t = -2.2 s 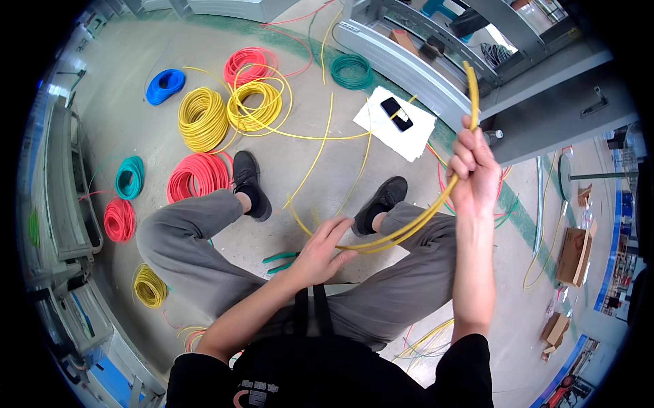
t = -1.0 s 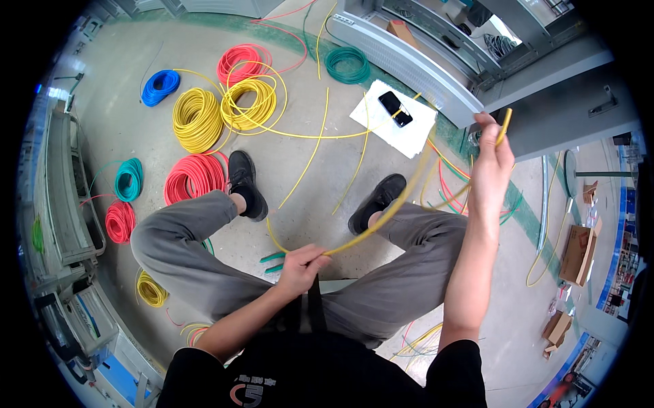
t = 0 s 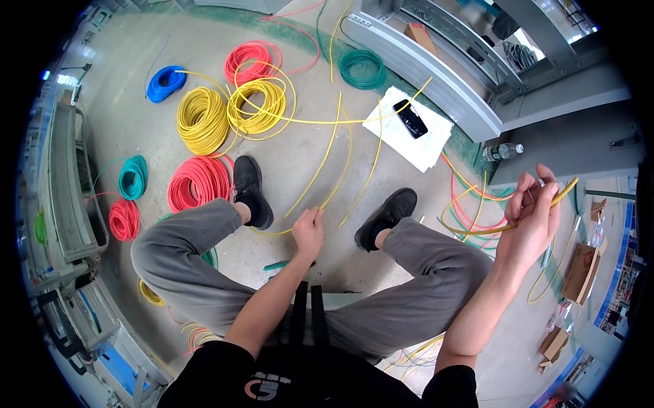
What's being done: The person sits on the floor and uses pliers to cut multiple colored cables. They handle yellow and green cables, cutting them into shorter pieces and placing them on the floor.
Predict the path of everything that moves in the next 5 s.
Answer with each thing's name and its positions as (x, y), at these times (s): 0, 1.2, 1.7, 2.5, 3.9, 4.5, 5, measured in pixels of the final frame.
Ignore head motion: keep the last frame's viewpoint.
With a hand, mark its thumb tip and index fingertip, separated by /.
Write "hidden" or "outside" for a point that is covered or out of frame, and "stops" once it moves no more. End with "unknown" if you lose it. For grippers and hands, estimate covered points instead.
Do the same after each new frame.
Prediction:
yellow cable piece: (509, 226) (466, 242) (453, 249) (546, 231) (469, 112) (329, 211) (338, 212)
yellow cable piece: (329, 200) (332, 180) stops
yellow cable piece: (505, 228) (380, 216) (386, 193) (388, 181) stops
long loosely coiled yellow cable: (257, 106) (257, 106) (257, 106) (252, 107) (213, 125) (247, 120) (233, 128)
left hand: (320, 212)/(318, 210) (357, 230)/(357, 231) (374, 198)/(367, 184) (241, 125)/(243, 126) unknown
right hand: (556, 183)/(538, 166) (446, 248)/(440, 250) (444, 252)/(448, 259) (575, 218)/(564, 212) (459, 141)/(448, 150) (330, 215)/(317, 211) (342, 178)/(326, 165)

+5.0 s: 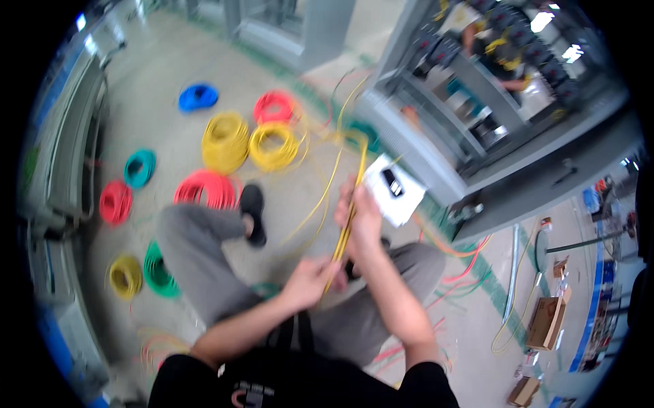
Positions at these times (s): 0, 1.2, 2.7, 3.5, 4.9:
green-handled pliers: (268, 289) (268, 289) (268, 289) (263, 295) (301, 250)
yellow cable piece: (353, 209) (369, 214) (331, 326) (330, 288) (353, 288)
left hand: (338, 264)/(343, 272) (367, 275)/(368, 287) (329, 291)/(333, 294) (280, 302)/(277, 294) (295, 265)/(310, 254)
right hand: (360, 186)/(349, 179) (375, 204)/(363, 193) (329, 254)/(317, 259) (315, 260)/(309, 269) (336, 242)/(326, 247)

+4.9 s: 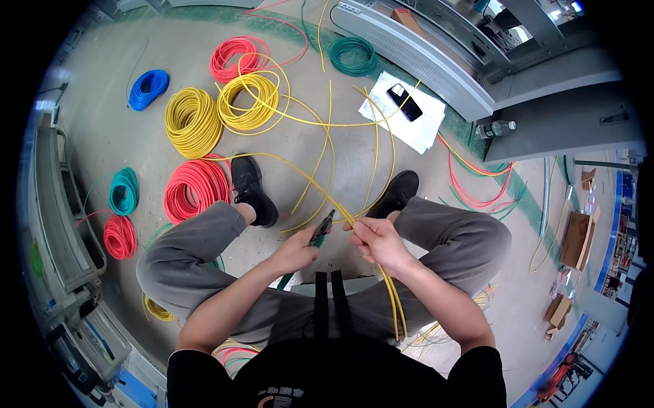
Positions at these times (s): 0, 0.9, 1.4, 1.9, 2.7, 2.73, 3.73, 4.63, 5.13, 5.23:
green-handled pliers: (315, 238) (313, 243) (324, 235) (314, 247) (307, 253) stops
yellow cable piece: (386, 275) (389, 281) (463, 288) (615, 278) (496, 204) (494, 204) (478, 187) (481, 179) (467, 201) (458, 206)
yellow cable piece: hidden hidden (462, 284) (615, 264) (449, 230) (448, 231) (332, 188) (328, 184) (311, 176) (309, 173)
left hand: (314, 253)/(327, 232) (323, 251)/(326, 247) (321, 245)/(313, 239) (309, 254)/(310, 246) (385, 258)/(382, 252) (384, 258)/(381, 252) (317, 213)/(318, 209) (318, 202)/(317, 204) (308, 200)/(307, 203) (304, 192)/(301, 194)
right hand: (354, 222)/(343, 229) (354, 233)/(346, 240) (447, 237)/(434, 226) unknown

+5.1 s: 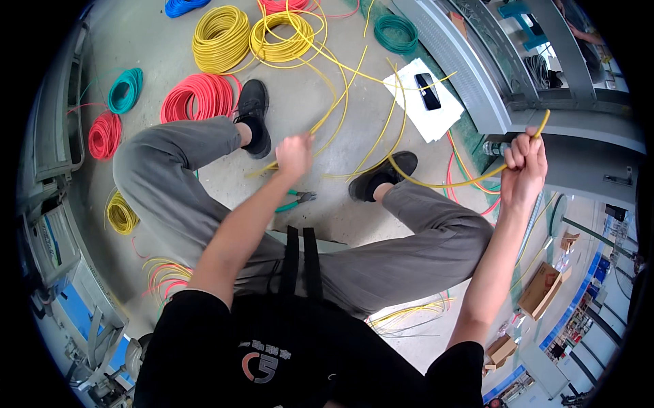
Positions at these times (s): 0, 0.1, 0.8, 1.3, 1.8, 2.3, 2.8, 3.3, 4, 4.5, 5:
yellow cable piece: (472, 183) (461, 186) (449, 229) (469, 234) (465, 212) (356, 124) (334, 119) (378, 125) (526, 330) (497, 270) (445, 245)
yellow cable piece: (344, 112) (344, 112) (344, 112) (344, 112) (344, 112) (344, 112) (344, 112) (351, 122) (501, 318) (497, 269) (440, 243)
short yellow cable piece: (342, 95) (342, 95) (342, 95) (342, 95) (342, 95) (342, 95) (342, 95) (352, 120) (498, 319) (502, 272) (447, 247)
yellow cable piece: (322, 120) (322, 115) (384, 159) (385, 165) (398, 145) stops
left hand: (311, 140)/(308, 144) (312, 129)/(308, 131) (357, 172)/(356, 168) (360, 178)/(359, 174) (401, 224)/(400, 221) (320, 175)/(319, 172) (316, 148)/(312, 143) (351, 131)/(347, 138) (433, 289)/(454, 273) (329, 152)/(326, 148) (323, 186)/(324, 180)
right hand: (535, 140)/(526, 128) (521, 131)/(512, 121) (532, 164)/(519, 160) (542, 181)/(536, 180) (543, 148)/(535, 138) (496, 129)/(493, 122) (490, 127)/(486, 119) (451, 119)/(446, 113) (512, 309)/(517, 294) (503, 269)/(504, 262) (431, 241)/(432, 240)

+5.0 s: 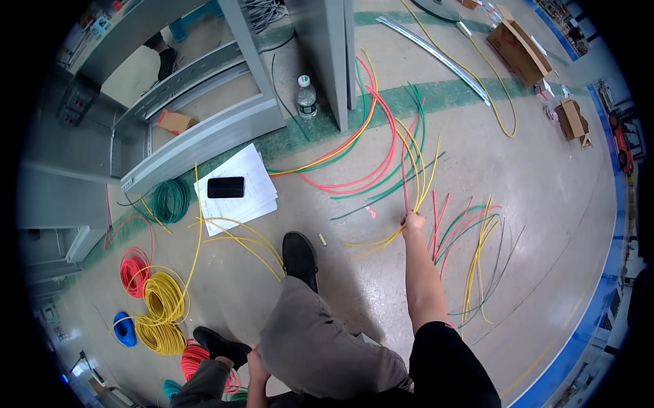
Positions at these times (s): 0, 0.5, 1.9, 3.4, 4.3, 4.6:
green-handled pliers: (291, 354) (291, 354) (291, 354) (291, 354) (291, 354) (303, 343)
yellow cable piece: (415, 209) (421, 213) (407, 197) hidden hidden hidden
yellow cable piece: (261, 237) (261, 237) (263, 253) (169, 369) (183, 345) (184, 369)
short yellow cable piece: (248, 248) (248, 248) (255, 253) (173, 367) (185, 341) (187, 366)
yellow cable piece: (265, 240) (265, 240) (267, 256) (164, 373) (178, 349) (178, 371)
left hand: (273, 349)/(270, 343) (282, 342)/(280, 339) (292, 289)/(285, 285) outside/(160, 405) (231, 342)/(237, 340) (304, 337)/(298, 336)
right hand: (410, 213)/(409, 211) (418, 222)/(423, 215) (376, 284)/(375, 282) (176, 375)/(185, 371) (169, 377)/(175, 370) (162, 375)/(168, 369)

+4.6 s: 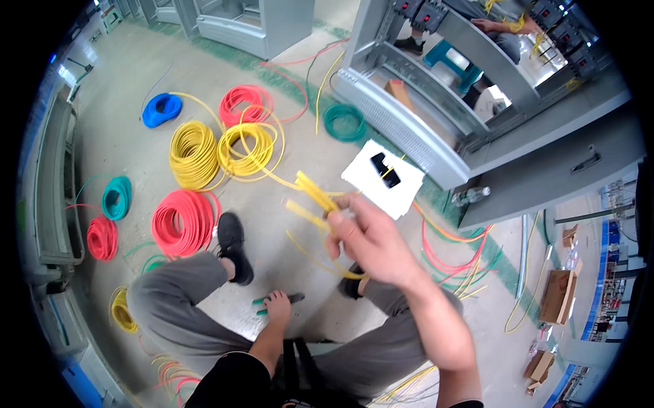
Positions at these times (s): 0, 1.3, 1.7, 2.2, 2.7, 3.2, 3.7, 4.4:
green-handled pliers: (278, 302) (304, 206) (297, 222) (269, 244) (280, 246) (286, 237) (277, 225) (287, 231)
yellow cable piece: (353, 240) (374, 269) (363, 261) (346, 257) (356, 270) (362, 266) (368, 262) (345, 264)
short yellow cable piece: (350, 240) (374, 266) (361, 258) (343, 257) (356, 273) (362, 266) (368, 259) (344, 261)
yellow cable piece: (354, 237) (376, 266) (365, 258) (348, 256) (358, 270) (364, 264) (370, 259) (347, 261)
left hand: (284, 300)/(279, 294) (300, 232)/(315, 196) (289, 246)/(303, 224) (270, 266)/(284, 251) (273, 259)/(290, 237) (284, 236)/(295, 211) (269, 244)/(288, 208) (274, 249)/(302, 219)
right hand: (328, 218)/(325, 220) (350, 220)/(342, 190) (349, 227)/(331, 233) (321, 243)/(322, 233) (337, 254)/(333, 251) unknown

